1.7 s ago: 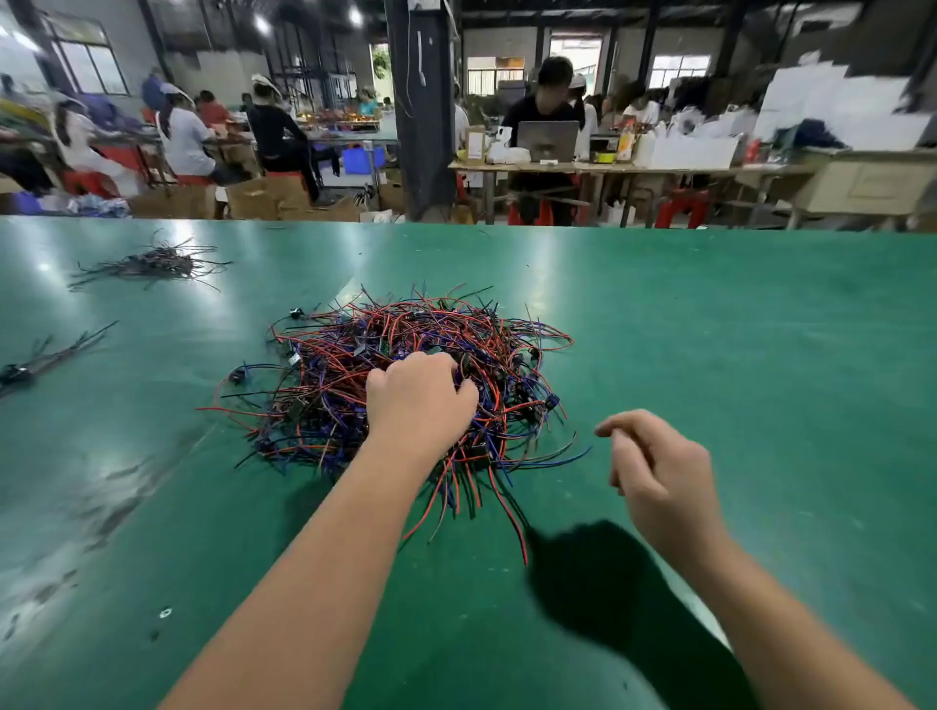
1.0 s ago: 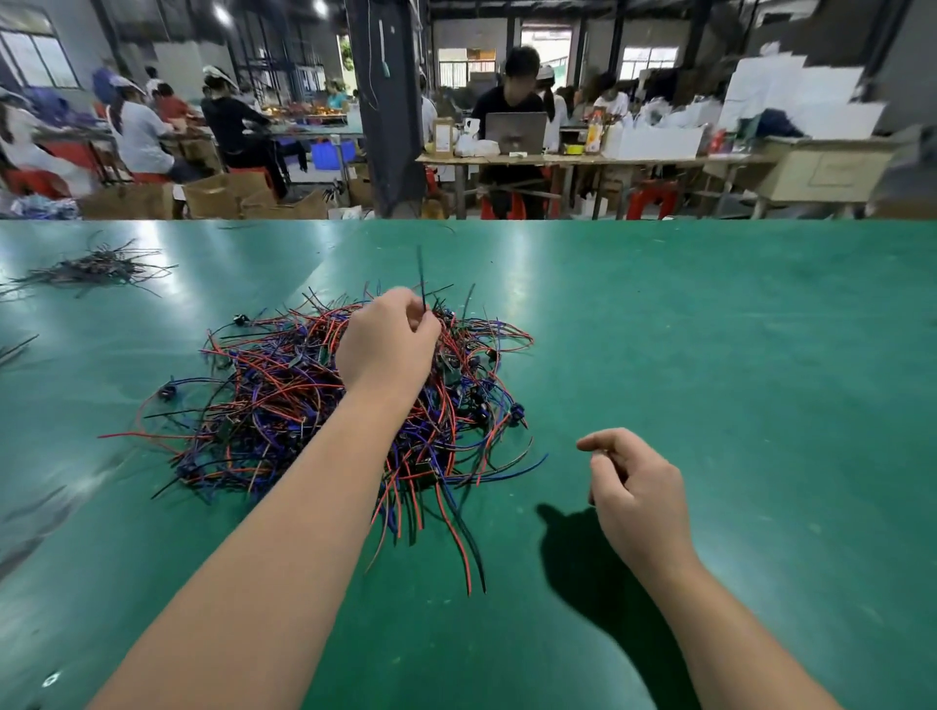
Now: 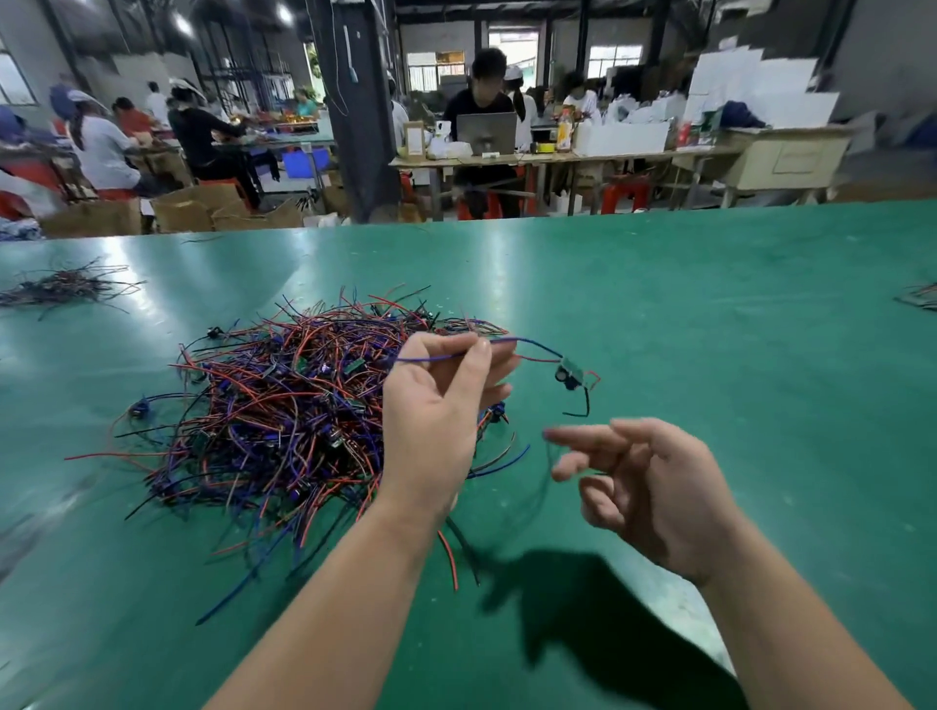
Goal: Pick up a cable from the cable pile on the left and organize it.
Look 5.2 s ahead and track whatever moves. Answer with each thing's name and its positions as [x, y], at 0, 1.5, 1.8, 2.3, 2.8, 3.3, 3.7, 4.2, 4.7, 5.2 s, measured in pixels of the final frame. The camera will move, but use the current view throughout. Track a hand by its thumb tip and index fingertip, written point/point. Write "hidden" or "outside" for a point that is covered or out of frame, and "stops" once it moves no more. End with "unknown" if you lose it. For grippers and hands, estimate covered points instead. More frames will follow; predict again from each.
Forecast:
red, blue and black cable with small circuit board: [568, 375] [562, 526] [555, 502] [554, 504] [578, 549] [517, 438] [587, 460] [549, 505] [582, 540] [530, 482]
left hand: [480, 342]/[475, 343] [560, 485]/[570, 521] [559, 491]/[570, 499] [562, 493]/[566, 513] [584, 540]/[610, 534] [536, 439]/[514, 437] [565, 500]/[582, 468] [575, 505]/[562, 518] [612, 543]/[591, 549] [531, 456]/[537, 483]
right hand: [602, 428]/[542, 447] [534, 500]/[578, 520] [534, 466]/[564, 487] [574, 443]/[571, 448] [659, 386]/[656, 396] [537, 480]/[520, 462] [574, 429]/[569, 424] [548, 475]/[539, 472] [630, 423]/[626, 409] [552, 471]/[552, 447]

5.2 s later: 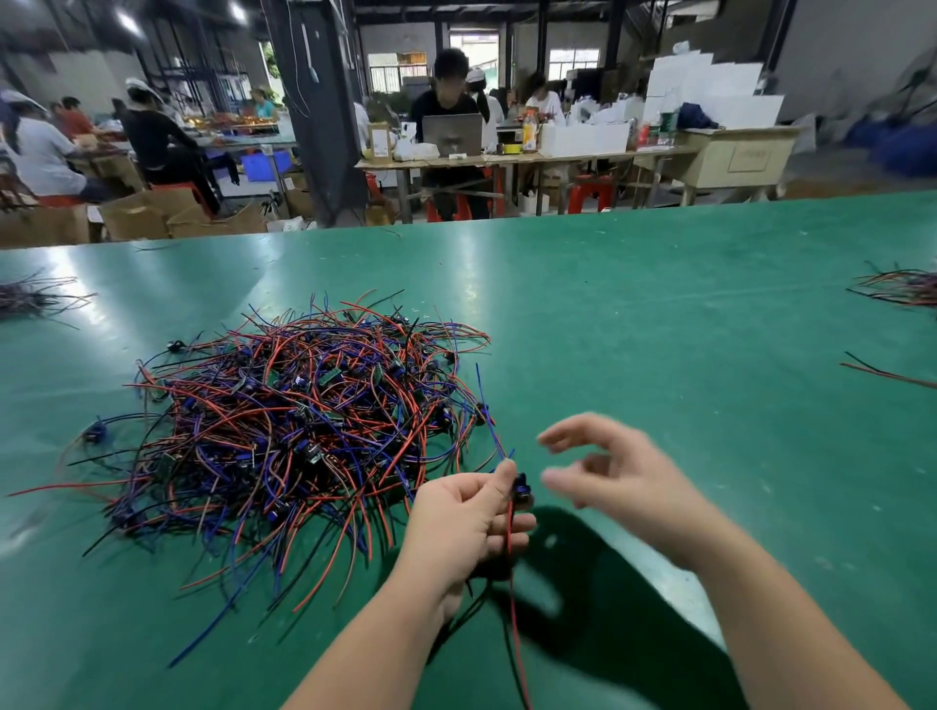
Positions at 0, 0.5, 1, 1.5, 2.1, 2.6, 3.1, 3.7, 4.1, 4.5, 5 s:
red, blue and black cable with small circuit board: [520, 489] [686, 433] [678, 428] stops
red, blue and black cable with small circuit board: hidden hidden [397, 463] [574, 404] [488, 458] [544, 496] [571, 545] [571, 528] [510, 441] [541, 492] [560, 523]
left hand: [520, 462]/[526, 489] [490, 470]/[493, 442] [418, 449]/[406, 445] [596, 537]/[572, 547] [505, 443]/[523, 464] [553, 479]/[576, 519] [583, 536]/[589, 549] [584, 519]/[579, 499] [530, 475]/[503, 441] [557, 492]/[541, 477] [577, 527]/[551, 513]
right hand: [541, 475]/[540, 451] [698, 439]/[696, 429] [650, 437]/[666, 399] [567, 429]/[535, 436] [511, 500]/[510, 533] [545, 465]/[523, 464] [587, 445]/[593, 451] [618, 413]/[597, 415] [546, 457]/[516, 454] [553, 456]/[550, 466] [656, 395]/[654, 386]

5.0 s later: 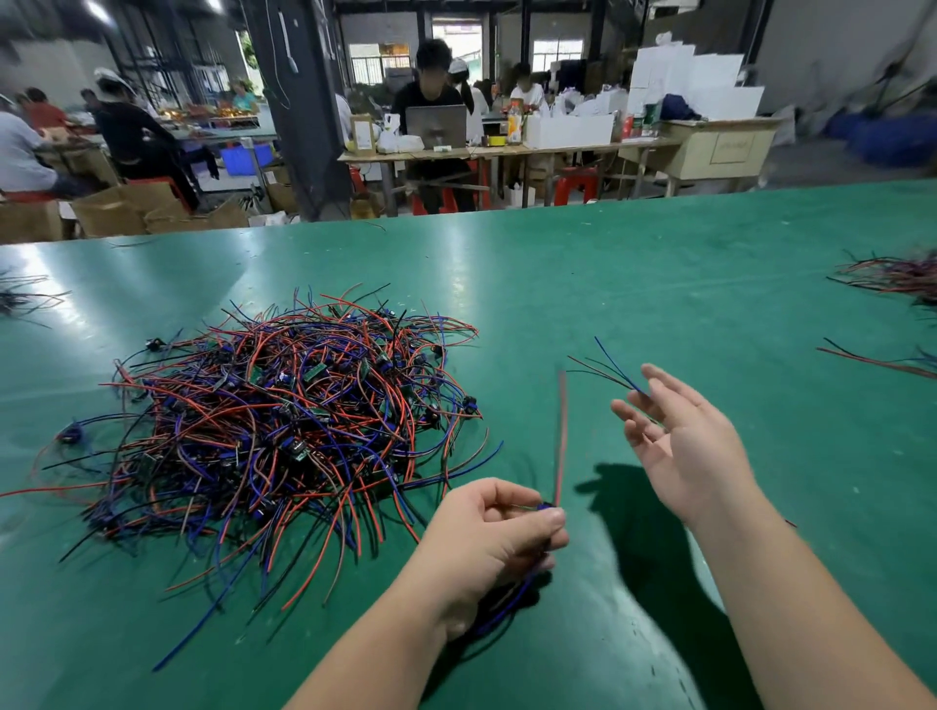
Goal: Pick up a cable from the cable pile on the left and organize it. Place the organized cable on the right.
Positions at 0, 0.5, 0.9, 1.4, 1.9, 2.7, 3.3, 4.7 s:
red, blue and black cable with small circuit board: [548, 512] [595, 421] [659, 426] [654, 420] stops
red, blue and black cable with small circuit board: hidden hidden hidden [436, 463] [529, 496] [482, 446] [552, 522] [558, 473]
left hand: [566, 516]/[540, 504] [500, 446]/[545, 464] [502, 471]/[506, 449] [444, 479]/[458, 441] [570, 499]/[573, 490] [505, 449]/[502, 449] [572, 511]/[564, 530] [558, 482]/[541, 464]
right hand: [642, 384]/[640, 375] [590, 431]/[589, 422] [659, 434]/[649, 432] [602, 435]/[589, 422] [524, 444]/[501, 474] [510, 473]/[493, 495] [564, 432]/[566, 432] [561, 442]/[555, 443]

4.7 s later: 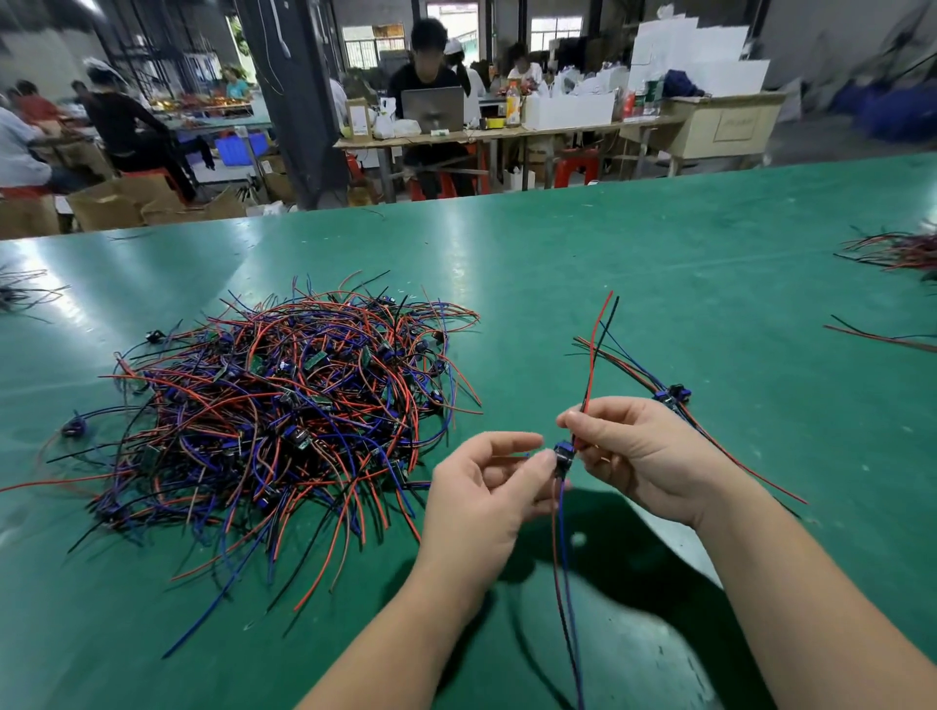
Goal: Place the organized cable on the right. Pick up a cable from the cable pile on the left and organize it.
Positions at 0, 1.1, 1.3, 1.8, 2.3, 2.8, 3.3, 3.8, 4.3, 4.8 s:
red, blue and black cable with small circuit board: [562, 455] [525, 466] [576, 420] [661, 403] [653, 402] stops
red, blue and black cable with small circuit board: hidden hidden hidden hidden [432, 440] [579, 409] [599, 404] [537, 451] [598, 527] [483, 424]
left hand: [562, 464]/[544, 447] [526, 455]/[528, 464] [530, 454]/[537, 451] [448, 457]/[437, 428] [442, 423]/[442, 424] [474, 417]/[478, 386] [399, 412]/[419, 414] [562, 472]/[557, 482] [618, 549]/[593, 556] [513, 428]/[502, 426]
right hand: [564, 424]/[559, 426] [517, 487]/[526, 464] [573, 431]/[573, 424] [658, 420]/[657, 398] [585, 420]/[564, 408] [553, 416]/[546, 397] [625, 398]/[599, 369] [549, 442]/[528, 427] [632, 360]/[627, 363] [513, 496]/[506, 453]

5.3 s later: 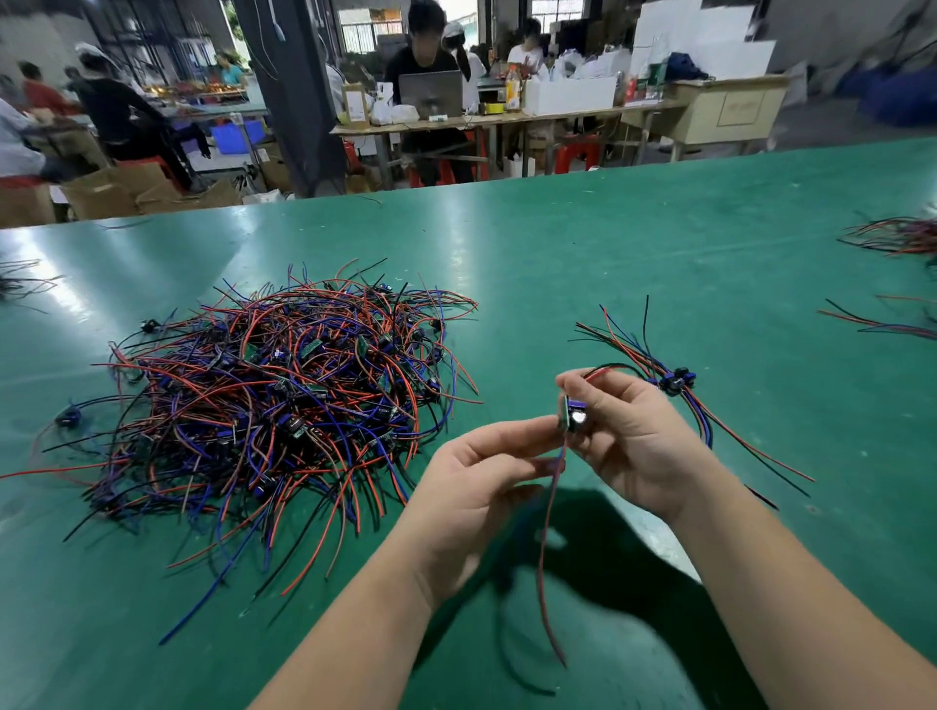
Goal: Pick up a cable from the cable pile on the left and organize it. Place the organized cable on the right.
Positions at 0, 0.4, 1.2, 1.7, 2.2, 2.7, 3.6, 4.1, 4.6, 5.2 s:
red, blue and black cable with small circuit board: [574, 414] [560, 497] [512, 451] [646, 397] stops
red, blue and black cable with small circuit board: hidden hidden hidden hidden hidden hidden [391, 352] [519, 380] [504, 396] [422, 380]
left hand: [543, 470]/[569, 429] [575, 491]/[571, 504] [511, 428]/[525, 460] [458, 417]/[473, 423] [416, 440]/[401, 394] [399, 425]/[358, 392] [425, 397]/[399, 386] [557, 483]/[541, 476] [514, 417]/[514, 405] [425, 383]/[462, 389]
right hand: [566, 384]/[566, 386] [564, 393]/[576, 400] [513, 471]/[507, 447] [655, 403]/[636, 397] [621, 407]/[615, 386] [605, 404]/[592, 390] [565, 412]/[543, 407] [558, 402]/[551, 379] [565, 439]/[530, 411] [545, 402]/[556, 413]

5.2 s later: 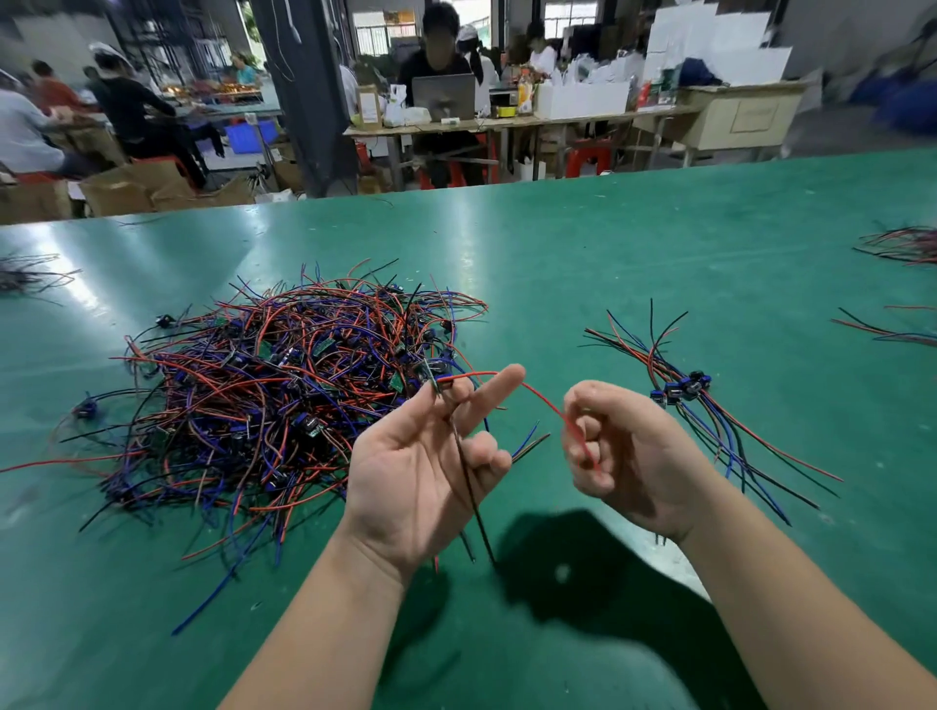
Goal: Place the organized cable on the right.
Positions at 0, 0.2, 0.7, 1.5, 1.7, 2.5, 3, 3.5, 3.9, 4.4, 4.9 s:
red, blue and black cable with small circuit board: [438, 381] [460, 381] [482, 392] [556, 423] [578, 421] [563, 511] [481, 391] [570, 433] [555, 478] [556, 516] [547, 465]
left hand: [441, 384]/[477, 390] [458, 390]/[490, 405] [480, 402]/[507, 421] [537, 434]/[558, 475] [526, 415]/[569, 466] [586, 499]/[603, 498] [478, 392]/[464, 385] [574, 463]/[565, 437] [570, 457]/[561, 453] [575, 505]/[556, 490] [523, 450]/[534, 431]
right hand: [559, 406]/[569, 417] [541, 451]/[552, 452] [537, 414]/[523, 438] [567, 397]/[525, 396] [580, 393]/[561, 394] [616, 360]/[632, 378] [549, 446]/[542, 461] [564, 400]/[556, 410] [549, 428]/[553, 442] [673, 355]/[686, 349] [545, 470]/[546, 460]

